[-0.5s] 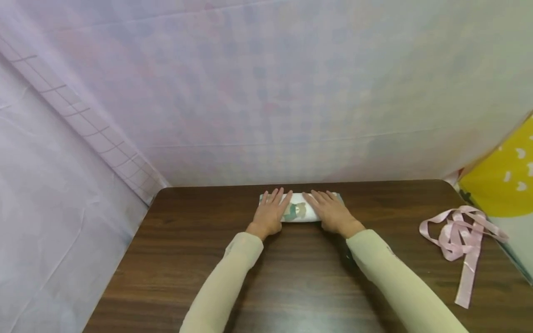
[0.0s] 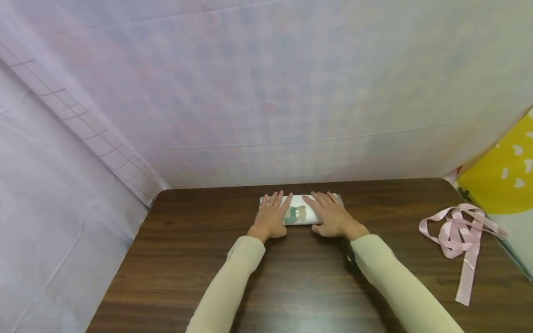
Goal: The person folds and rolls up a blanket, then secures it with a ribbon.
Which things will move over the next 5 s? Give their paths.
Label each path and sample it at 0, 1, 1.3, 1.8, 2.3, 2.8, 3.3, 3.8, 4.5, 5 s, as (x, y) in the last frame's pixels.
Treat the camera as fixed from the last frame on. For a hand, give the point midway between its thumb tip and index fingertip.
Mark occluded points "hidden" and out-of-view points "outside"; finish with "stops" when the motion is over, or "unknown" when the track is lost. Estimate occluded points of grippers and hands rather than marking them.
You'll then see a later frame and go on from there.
pink satin ribbon: (462, 237) (462, 237) (462, 237) (467, 233) (468, 231) (449, 237) (392, 263) (376, 265) (345, 277) (324, 259)
right hand: (314, 209) (401, 203) (427, 211) (430, 219) (425, 219) (391, 216) (360, 218) (341, 224) (329, 247) (347, 246)

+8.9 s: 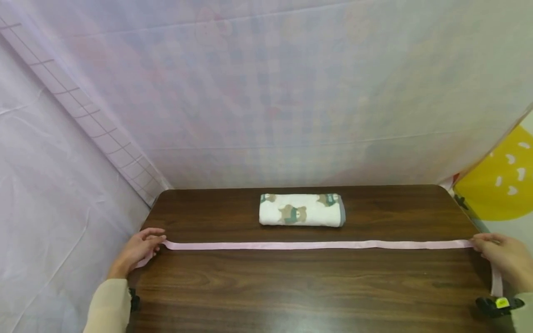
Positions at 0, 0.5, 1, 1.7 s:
left hand: (176, 232) (190, 224) (232, 214) unknown
right hand: (480, 237) (445, 227) (386, 217) unknown

